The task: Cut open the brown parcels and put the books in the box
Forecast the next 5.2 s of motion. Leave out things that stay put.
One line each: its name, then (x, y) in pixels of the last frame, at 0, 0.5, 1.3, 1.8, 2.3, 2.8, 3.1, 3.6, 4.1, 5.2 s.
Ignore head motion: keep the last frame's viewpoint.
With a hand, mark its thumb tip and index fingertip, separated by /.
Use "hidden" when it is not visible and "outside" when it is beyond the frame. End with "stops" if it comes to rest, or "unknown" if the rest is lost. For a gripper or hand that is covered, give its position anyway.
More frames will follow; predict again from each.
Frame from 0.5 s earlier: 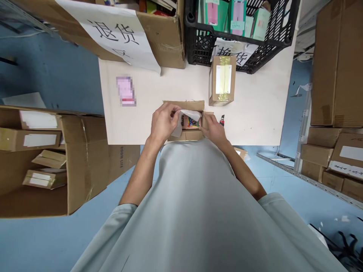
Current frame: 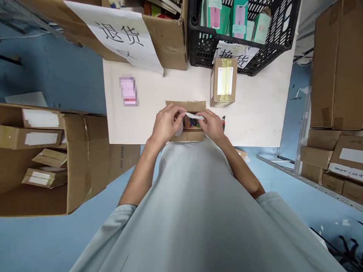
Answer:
white wrapping sheet: (189, 116) (183, 108) (160, 62) (180, 88) stops
left hand: (184, 113)/(186, 114) (188, 102)/(184, 91) (152, 74)/(154, 61) (180, 122)/(180, 119) (185, 124)/(182, 123) (189, 121)/(185, 119) (187, 121)/(185, 121) (171, 134)/(171, 130) (166, 130)/(167, 132) (159, 115)/(157, 109)
right hand: (200, 117)/(194, 115) (187, 100)/(184, 98) (187, 87)/(187, 78) (204, 123)/(204, 120) (202, 131)/(202, 122) (201, 131)/(202, 122) (202, 130)/(203, 121) (200, 132)/(201, 126) (200, 125)/(200, 127) (204, 113)/(202, 118)

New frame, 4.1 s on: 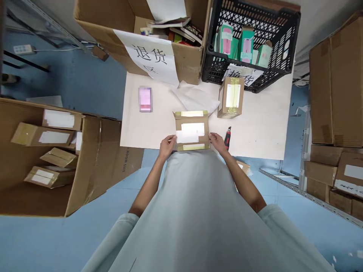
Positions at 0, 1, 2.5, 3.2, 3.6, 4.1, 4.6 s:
opened small brown cardboard box: (192, 131) (194, 128) (197, 128) (218, 129) (220, 130) (218, 130) (217, 124)
small pink picture book: hidden hidden hidden (190, 124) (192, 125) (190, 124) (178, 111)
left hand: (177, 135)/(176, 138) (174, 121)/(172, 116) (181, 129)/(181, 122) (197, 138)/(198, 127) (190, 131)/(191, 129) (193, 128)/(193, 129) (174, 116)/(172, 120)
right hand: (208, 133)/(207, 135) (214, 122)/(211, 126) (209, 127)/(208, 124) (230, 140)/(229, 135) (249, 133)/(251, 124) (233, 123)/(230, 114) (211, 120)/(208, 113)

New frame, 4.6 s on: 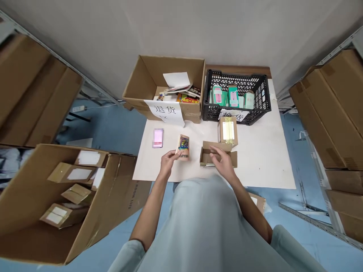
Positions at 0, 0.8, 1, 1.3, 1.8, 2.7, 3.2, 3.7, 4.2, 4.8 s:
opened small brown cardboard box: (214, 156) (220, 161) stops
small pink picture book: (184, 147) (197, 150) (199, 153) (205, 142) (207, 142) (213, 149) (213, 147) (210, 149) (208, 151) (211, 150)
left hand: (181, 151)/(179, 154) (197, 153)/(195, 154) (199, 154)/(199, 154) (197, 147)/(188, 133) (201, 151)/(198, 147) (188, 147)/(188, 146) (195, 148)/(196, 148) (205, 154)/(202, 151) (208, 157)/(208, 155) (197, 151)/(196, 153)
right hand: (209, 153)/(207, 147) (210, 151)/(206, 141) (208, 153)/(202, 152) (215, 148)/(213, 148) (217, 147)/(216, 140) (225, 148)/(218, 147) (225, 147)/(218, 146) (219, 146)/(216, 141) (212, 152)/(208, 153) (218, 152)/(210, 148)

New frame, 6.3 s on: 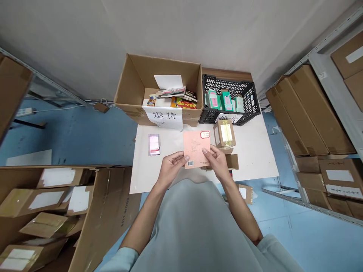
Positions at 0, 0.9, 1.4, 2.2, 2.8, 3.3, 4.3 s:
small pink picture book: (197, 149) (196, 153) (196, 145) (197, 158) (195, 149) (193, 154) (177, 94)
left hand: (191, 155)/(192, 151) (188, 159)/(188, 152) (202, 164)/(200, 155) (189, 157)/(190, 160) (183, 153)/(184, 152) (189, 150)/(182, 159) (183, 130)/(180, 124)
right hand: (203, 148)/(198, 144) (202, 155)/(197, 150) (197, 160)/(196, 151) (207, 156)/(204, 154) (208, 153)/(206, 142) (204, 148)/(206, 159) (210, 138)/(206, 137)

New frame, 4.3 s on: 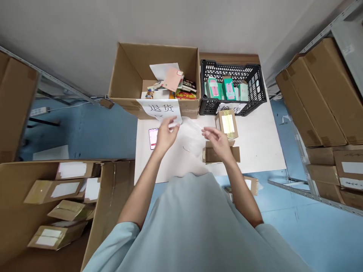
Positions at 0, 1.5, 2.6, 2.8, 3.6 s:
white wrapping sheet: (190, 140) (190, 154) (216, 157) (216, 152) (297, 240)
left hand: (179, 123)/(176, 116) (191, 158)/(191, 153) (227, 156)/(229, 145) (228, 156)/(227, 146) (198, 151)/(196, 152)
right hand: (205, 131)/(202, 129) (237, 158)/(232, 157) (230, 158)/(227, 151) (230, 153)/(227, 153) (244, 149)/(240, 150)

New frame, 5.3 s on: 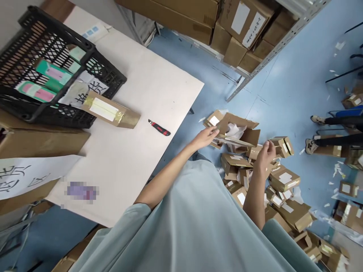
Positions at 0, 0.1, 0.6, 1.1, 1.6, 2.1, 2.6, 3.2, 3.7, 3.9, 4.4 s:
sealed brown parcel with yellow tape: (109, 111) (109, 111) (109, 111) (107, 109) (114, 134) (134, 157) (136, 157) (136, 155) (130, 155) (129, 160) (136, 159)
left hand: (218, 131)/(219, 129) (217, 129)/(217, 127) (160, 140)/(163, 140) (118, 173)/(125, 168) (102, 181)/(105, 175) (131, 178)/(122, 171) (131, 175)/(126, 171) (125, 174)/(130, 171) (131, 177)/(128, 174) (115, 179)/(118, 176) (124, 181)/(126, 177)
right hand: (271, 140)/(268, 138) (268, 135)/(266, 134) (177, 116)/(178, 116) (116, 127)/(119, 112) (129, 143)/(122, 132) (148, 154)/(140, 139) (146, 152)/(143, 143) (141, 142)/(147, 142) (142, 149)/(145, 145) (130, 145)/(135, 143) (142, 144)/(146, 141)

